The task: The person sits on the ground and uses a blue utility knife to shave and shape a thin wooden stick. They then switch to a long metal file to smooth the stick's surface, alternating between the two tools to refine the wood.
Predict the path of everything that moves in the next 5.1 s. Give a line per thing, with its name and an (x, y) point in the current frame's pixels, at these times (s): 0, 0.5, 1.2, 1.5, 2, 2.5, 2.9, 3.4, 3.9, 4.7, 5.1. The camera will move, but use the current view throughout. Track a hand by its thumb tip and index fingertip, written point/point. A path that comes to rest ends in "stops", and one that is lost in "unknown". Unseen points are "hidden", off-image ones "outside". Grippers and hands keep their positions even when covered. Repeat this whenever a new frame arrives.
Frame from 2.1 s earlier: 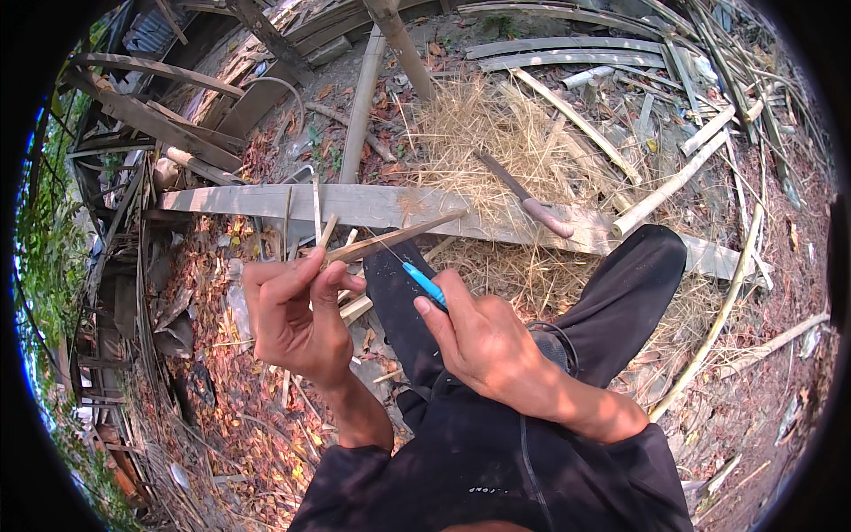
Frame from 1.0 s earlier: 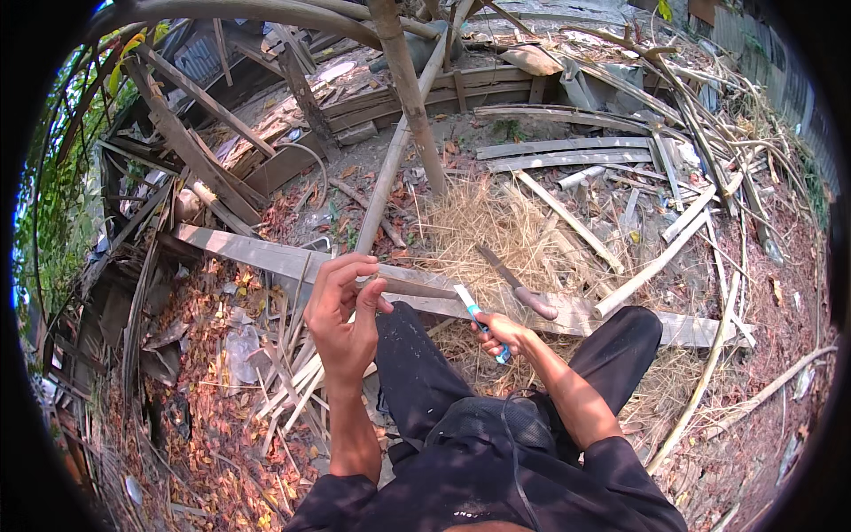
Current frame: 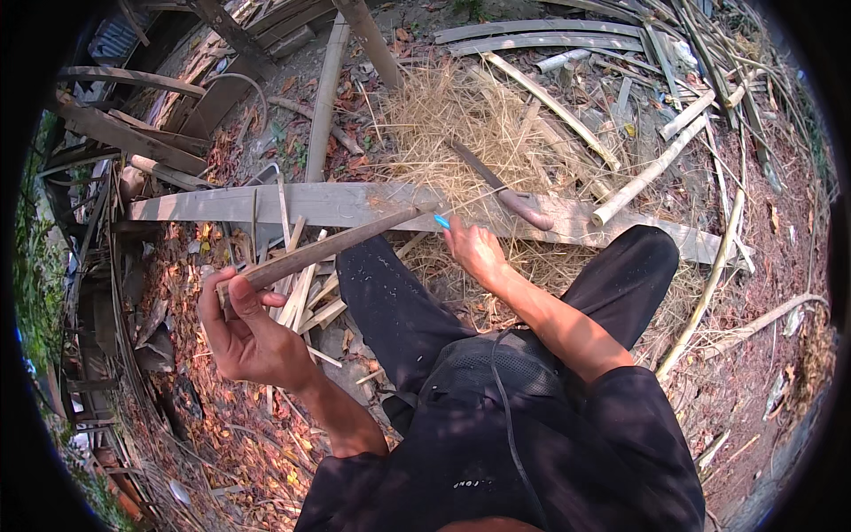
thin flat wooden stick: (335, 245) (333, 259) (340, 264) (336, 252) (351, 262) (400, 289) (370, 267) (343, 244) (298, 228) (329, 205) (339, 199)
blue utility knife: (443, 222) (436, 208) (438, 217) (458, 226) (441, 230) (463, 242) (553, 176) (567, 196) stops
long metal blade with wooden handle: (499, 188) (499, 188) (499, 188) (499, 188) (499, 188) (499, 188) (499, 188) (499, 185) (484, 183) (411, 151) (452, 215)
left hand: (239, 280)/(229, 267) (236, 295)/(229, 281) (247, 319)/(241, 304) (220, 302)/(217, 288) (254, 335)/(244, 309) (370, 399)/(340, 379) (306, 373)/(276, 340) (269, 283)/(236, 297) (255, 236)/(229, 264) (264, 170)/(271, 197) (276, 162)/(270, 190)
right hand: (447, 234)/(457, 230) (442, 213)/(451, 218) (438, 222)/(449, 223) (451, 214)/(454, 230) (444, 240)/(451, 233) (457, 236)/(457, 252) (552, 183)/(560, 184) (512, 208)/(524, 199) (501, 216)/(513, 221) (462, 239)/(467, 235) (473, 251)/(484, 253)

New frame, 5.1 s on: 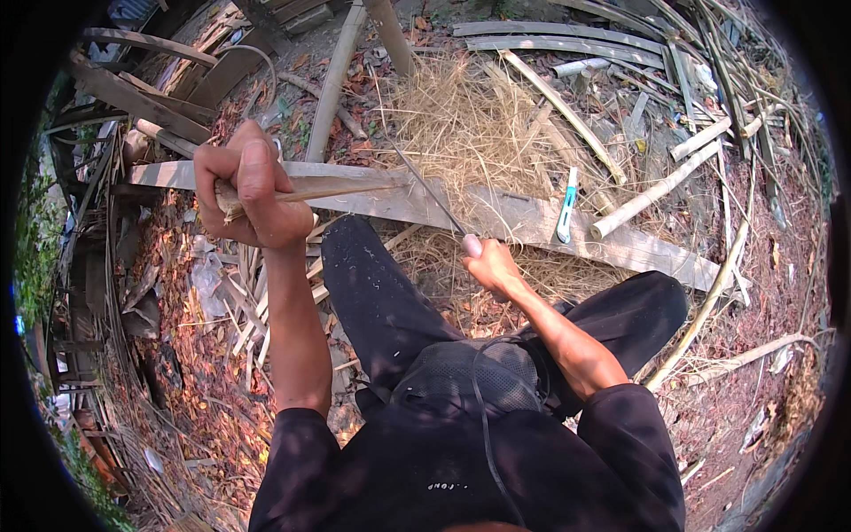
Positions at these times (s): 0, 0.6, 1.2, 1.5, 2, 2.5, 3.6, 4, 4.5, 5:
thin flat wooden stick: (319, 189) (305, 202) (308, 187) (312, 178) (300, 186) (294, 171) (293, 171) (305, 158) (308, 156) (298, 155)
long metal blade with wooden handle: (445, 211) (414, 204) (413, 211) (439, 153) (428, 218) (431, 217) (413, 159) (431, 212) (436, 218) (413, 198)
left hand: (256, 147)/(250, 175) (230, 179)/(222, 194) (251, 152)/(240, 175) (250, 142)/(240, 163) (236, 151)/(222, 175) (231, 123)/(216, 146) (182, 121)/(190, 151) (200, 86)/(206, 134) (208, 67)/(208, 126) (194, 80)/(201, 135)
right hand: (464, 250)/(475, 254) (454, 239)/(468, 266) (447, 248)/(461, 273) (450, 240)/(454, 258) (460, 235)/(464, 274) (453, 252)/(471, 262) (447, 226)/(453, 256) (456, 246)/(466, 271) (457, 247)/(466, 275) (446, 238)/(456, 275)

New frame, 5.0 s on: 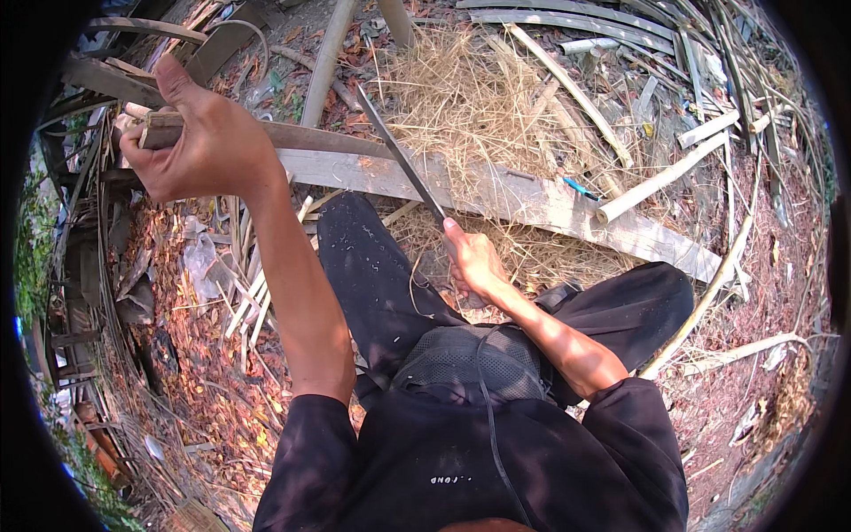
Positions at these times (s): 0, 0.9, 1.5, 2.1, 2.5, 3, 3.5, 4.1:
thin flat wooden stick: (290, 137) (284, 151) (290, 144) (286, 146) (263, 167) (266, 169) (254, 181) (271, 185)
long metal blade with wooden handle: (416, 181) (406, 169) (418, 138) (417, 191) (433, 181) (413, 138) (416, 143) (425, 141)
left hand: (171, 57)/(179, 118) (160, 72)/(169, 124) (165, 66)/(179, 127) (164, 65)/(178, 116) (117, 192)/(144, 133) (122, 164)/(177, 168) (116, 188)/(169, 166) (128, 203)/(181, 190)
right hand: (450, 224)/(460, 263) (447, 210)/(461, 245) (454, 208)/(463, 245) (455, 228)/(467, 260) (462, 221)/(475, 257) (455, 208)/(455, 248) stops

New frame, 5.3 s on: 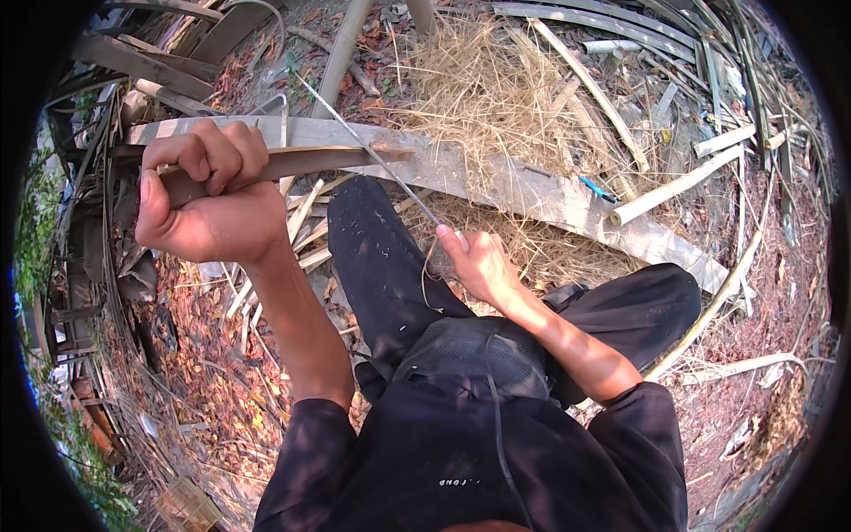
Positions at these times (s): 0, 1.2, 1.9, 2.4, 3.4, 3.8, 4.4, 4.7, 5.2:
thin flat wooden stick: (290, 161) (294, 176) (276, 167) (277, 172) (303, 170) (286, 180) (295, 169) (298, 151) (269, 153)
long metal blade with wooden handle: (388, 169) (435, 162) (445, 197) (431, 192) (438, 192) (446, 170) (497, 138) stops
left hand: (139, 190)/(194, 179) (154, 203)/(210, 195) (130, 191)/(171, 179) (128, 193)/(165, 183) (160, 189)/(212, 175) (132, 221)/(192, 210) (104, 227)/(169, 195) (110, 213)/(163, 155) (169, 133)/(168, 108)
right hand: (445, 226)/(463, 263) (458, 218)/(472, 254) (467, 234)/(482, 263) (467, 226)/(482, 253) (462, 223)/(476, 250) (476, 208)/(485, 243) (485, 165)/(490, 185) (583, 162)/(588, 154) (586, 181)/(608, 191)

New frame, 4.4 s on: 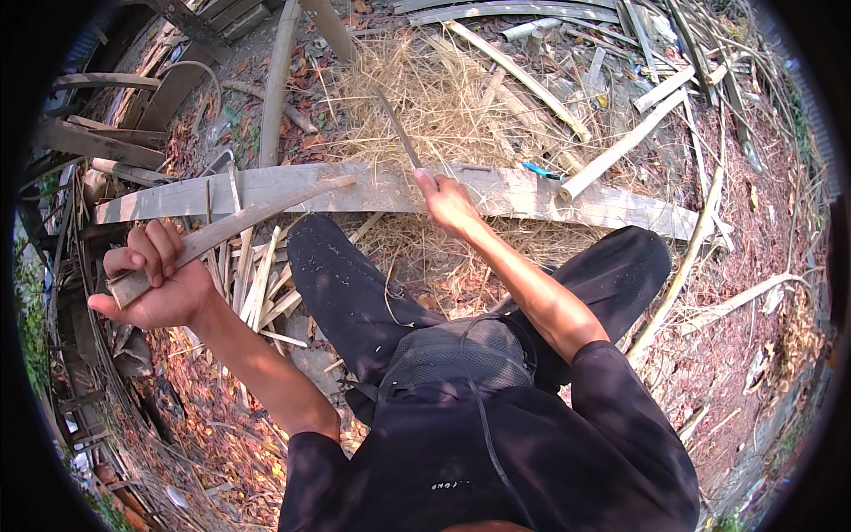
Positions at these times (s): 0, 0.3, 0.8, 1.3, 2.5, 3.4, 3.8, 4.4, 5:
thin flat wooden stick: (239, 221) (237, 204) (206, 215) (239, 241) (242, 234) (265, 262) (256, 256) (258, 265) (255, 269)
blue utility knife: (537, 169) (536, 169) (535, 169) (440, 198) (509, 144) (319, 281) (379, 257) (395, 252) (336, 283)
long metal blade with wooden handle: (410, 149) (409, 155) (409, 155) (409, 155) (509, 124) (520, 131) stops
left hand: (91, 302)/(138, 265) (93, 289)/(126, 232) (125, 216)/(120, 194) (164, 256)/(158, 236) (158, 265)/(158, 238) (218, 315)/(192, 319) (185, 327)/(176, 310) (200, 327)/(188, 318) (200, 332)/(194, 331)
right hand: (425, 173)/(436, 191) (524, 147)/(528, 138) (532, 165)/(557, 168) (469, 215)/(464, 217) (509, 159)/(531, 156) (347, 296)/(369, 282) (393, 280)/(409, 282) (398, 272)/(416, 277) (360, 303)/(381, 300)

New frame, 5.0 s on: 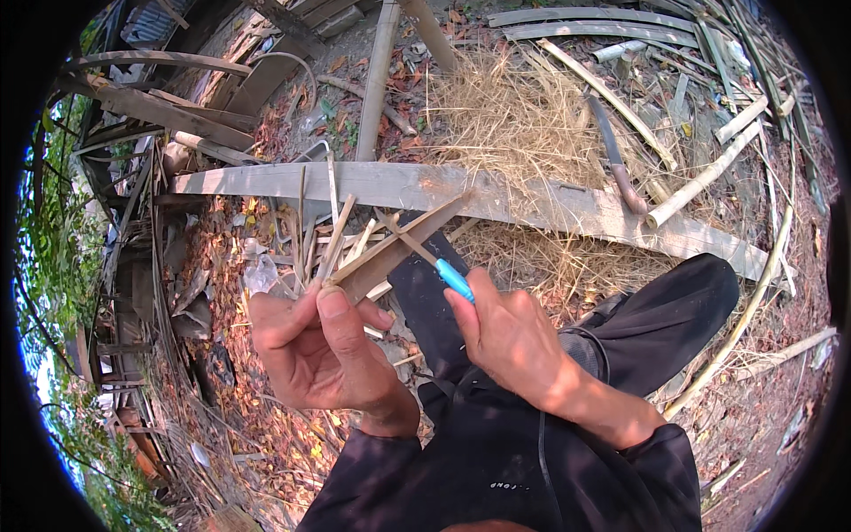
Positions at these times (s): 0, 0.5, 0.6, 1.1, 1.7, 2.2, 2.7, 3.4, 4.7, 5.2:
thin flat wooden stick: (395, 249) (389, 245) (384, 246) (381, 259) (388, 233) (396, 233) (390, 236) (398, 240) (406, 230) (417, 238)
blue utility knife: (451, 277) (410, 295) (403, 306) (508, 284) (400, 300) (431, 265) (554, 260) (458, 262) (470, 225) (458, 222)
left hand: (325, 301)/(315, 300) (311, 293)/(299, 296) (313, 296)/(299, 298) (308, 285)/(306, 296) (312, 283)/(309, 285) (311, 281)/(307, 282) (291, 277)/(292, 282) (310, 275)/(308, 273) (316, 214)/(308, 217) (334, 245)/(324, 242)
right hand: (466, 300)/(486, 300) (417, 341)/(442, 323) (410, 346)/(435, 330) (508, 284)/(524, 294) (420, 313)/(443, 308) (439, 284)/(463, 284) (544, 259)/(554, 269) (461, 284)/(482, 279) (474, 217)/(476, 244) (463, 238)/(483, 243)

